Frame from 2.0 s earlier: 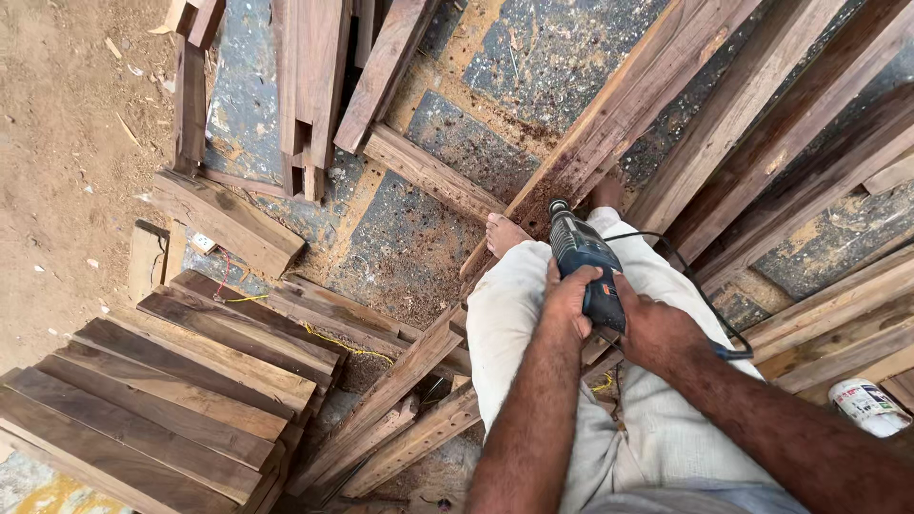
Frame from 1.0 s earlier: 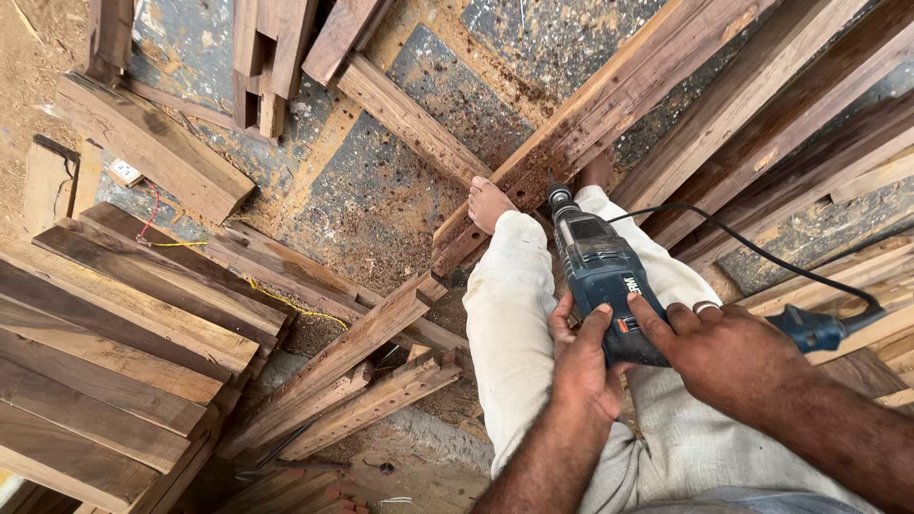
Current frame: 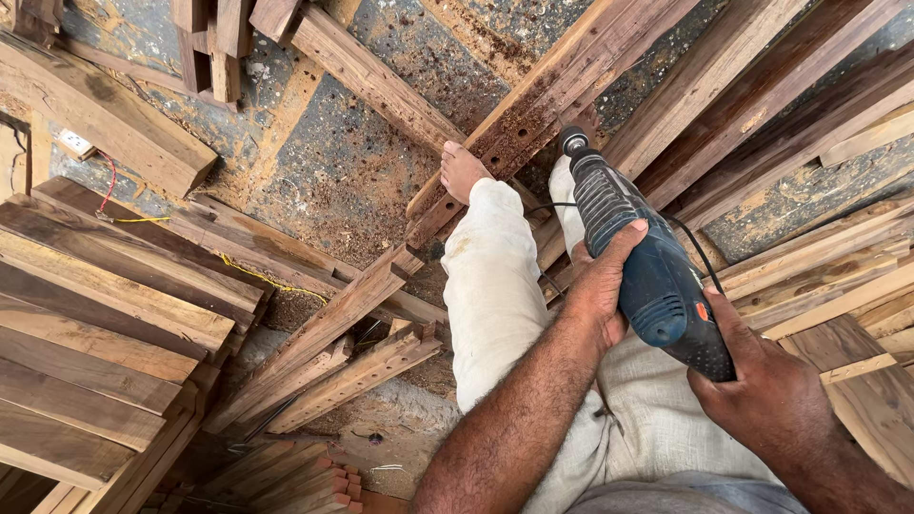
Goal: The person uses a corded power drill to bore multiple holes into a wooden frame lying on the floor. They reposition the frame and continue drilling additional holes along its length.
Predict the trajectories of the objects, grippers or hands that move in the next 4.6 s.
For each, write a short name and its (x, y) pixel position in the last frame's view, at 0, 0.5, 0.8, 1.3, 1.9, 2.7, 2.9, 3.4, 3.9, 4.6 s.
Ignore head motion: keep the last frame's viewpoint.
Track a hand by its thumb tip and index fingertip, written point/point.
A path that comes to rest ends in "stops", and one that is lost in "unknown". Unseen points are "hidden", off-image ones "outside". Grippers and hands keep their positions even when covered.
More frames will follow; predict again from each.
blue corded power drill: (646, 264) (650, 257) (651, 258) (632, 280) (638, 274) (644, 265) (644, 263) (643, 263) (644, 265) (637, 262)
left hand: (641, 229)/(591, 246) (649, 224)/(602, 237) (650, 224)/(600, 236) (623, 242)/(583, 254) (639, 244)/(599, 247) (644, 238)/(592, 247) (646, 237)/(591, 247) (645, 238)/(590, 247) (645, 237)/(593, 249) (636, 235)/(584, 246)
right hand: (691, 367)/(714, 290) (696, 358)/(719, 284) (698, 362)/(718, 285) (678, 373)/(691, 298) (678, 381)/(703, 300) (679, 367)/(707, 299) (686, 368)/(707, 296) (680, 368)/(708, 296) (680, 369)/(707, 294) (678, 363)/(702, 289)

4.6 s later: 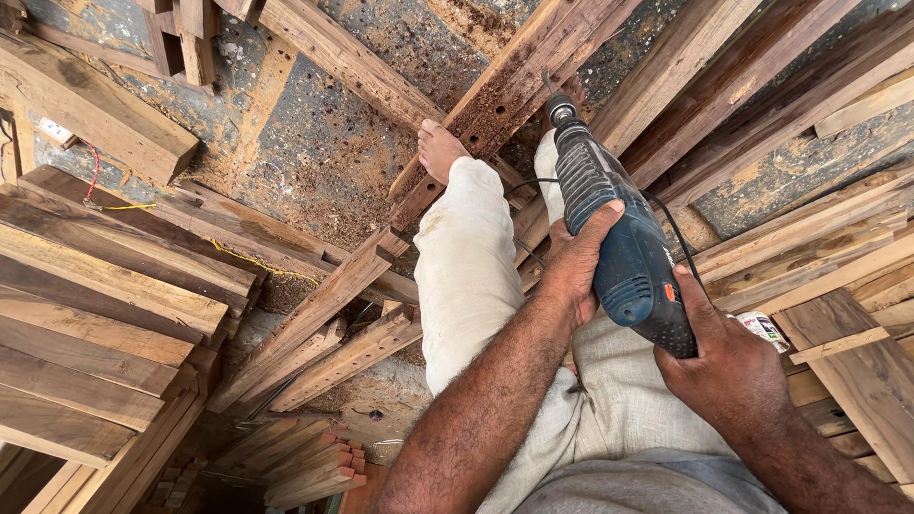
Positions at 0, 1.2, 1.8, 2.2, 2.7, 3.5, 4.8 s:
blue corded power drill: (620, 238) (630, 203) (600, 187) (591, 186) (601, 176) (602, 177) (600, 184)
left hand: (616, 211)/(570, 223) (625, 231)/(607, 201) (598, 219)/(605, 205) (594, 195)/(596, 190) (573, 189)/(579, 182) (584, 196)/(585, 183) (585, 198)/(583, 185)
right hand: (661, 341)/(685, 265) (630, 326)/(656, 244) (616, 312)/(642, 224) (606, 321)/(628, 229) (608, 308)/(635, 225) (610, 308)/(630, 229) (606, 300)/(627, 225)

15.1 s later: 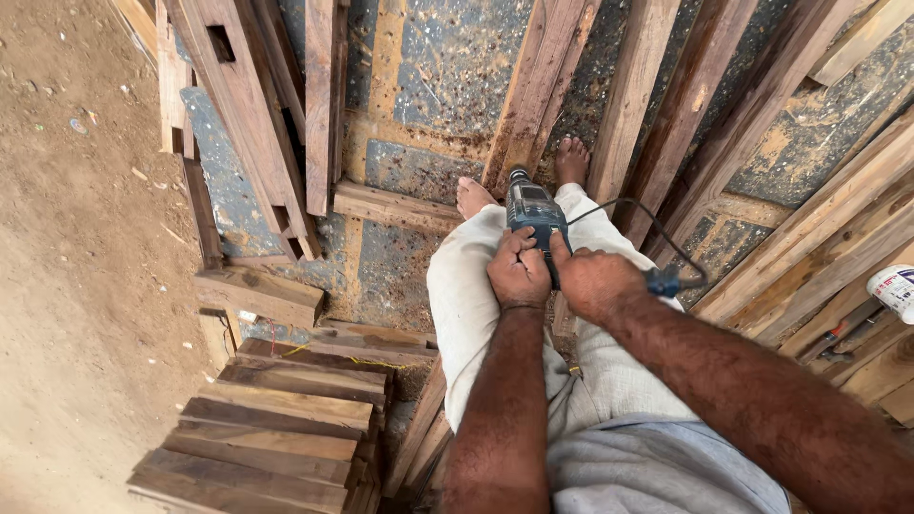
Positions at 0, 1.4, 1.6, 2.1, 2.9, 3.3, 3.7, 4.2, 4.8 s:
left hand: (526, 248)/(531, 242) (541, 214)/(525, 210) (530, 224)/(524, 220) (526, 226)/(523, 220) (525, 221)/(521, 216) (525, 222)/(521, 217) (528, 221)/(523, 216) (526, 211)/(522, 205) (509, 234)/(504, 229)
right hand: (581, 289)/(565, 239) (551, 287)/(571, 231) (554, 291)/(571, 235) (550, 295)/(569, 235) (557, 294)/(567, 233) (557, 294)/(565, 235) (554, 289)/(567, 232) (564, 284)/(567, 225) (560, 257)/(549, 226)

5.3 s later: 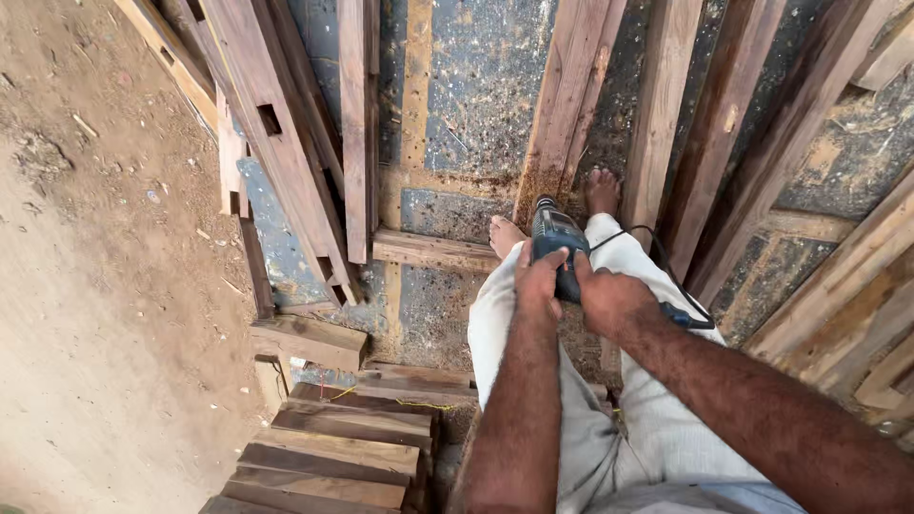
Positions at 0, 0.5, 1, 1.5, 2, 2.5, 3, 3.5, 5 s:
blue corded power drill: (560, 243) (562, 271) (630, 290) (803, 270) (782, 272) (695, 288) (641, 288) (610, 302) (537, 361)
left hand: (562, 271)/(544, 257) (564, 289)/(539, 274) (558, 334)/(564, 314) (422, 433)/(423, 425) (486, 438)/(485, 421) (483, 466)/(480, 449) (501, 454)/(500, 441) (489, 446)/(493, 435) (520, 374)/(532, 340)
right hand: (597, 322)/(588, 265) (615, 333)/(594, 286) (691, 362)/(686, 290) (812, 341)/(846, 300) (805, 340)/(833, 311) (753, 359)/(754, 281) (709, 348)/(698, 280) (673, 361)/(663, 280) (541, 189)/(539, 156)

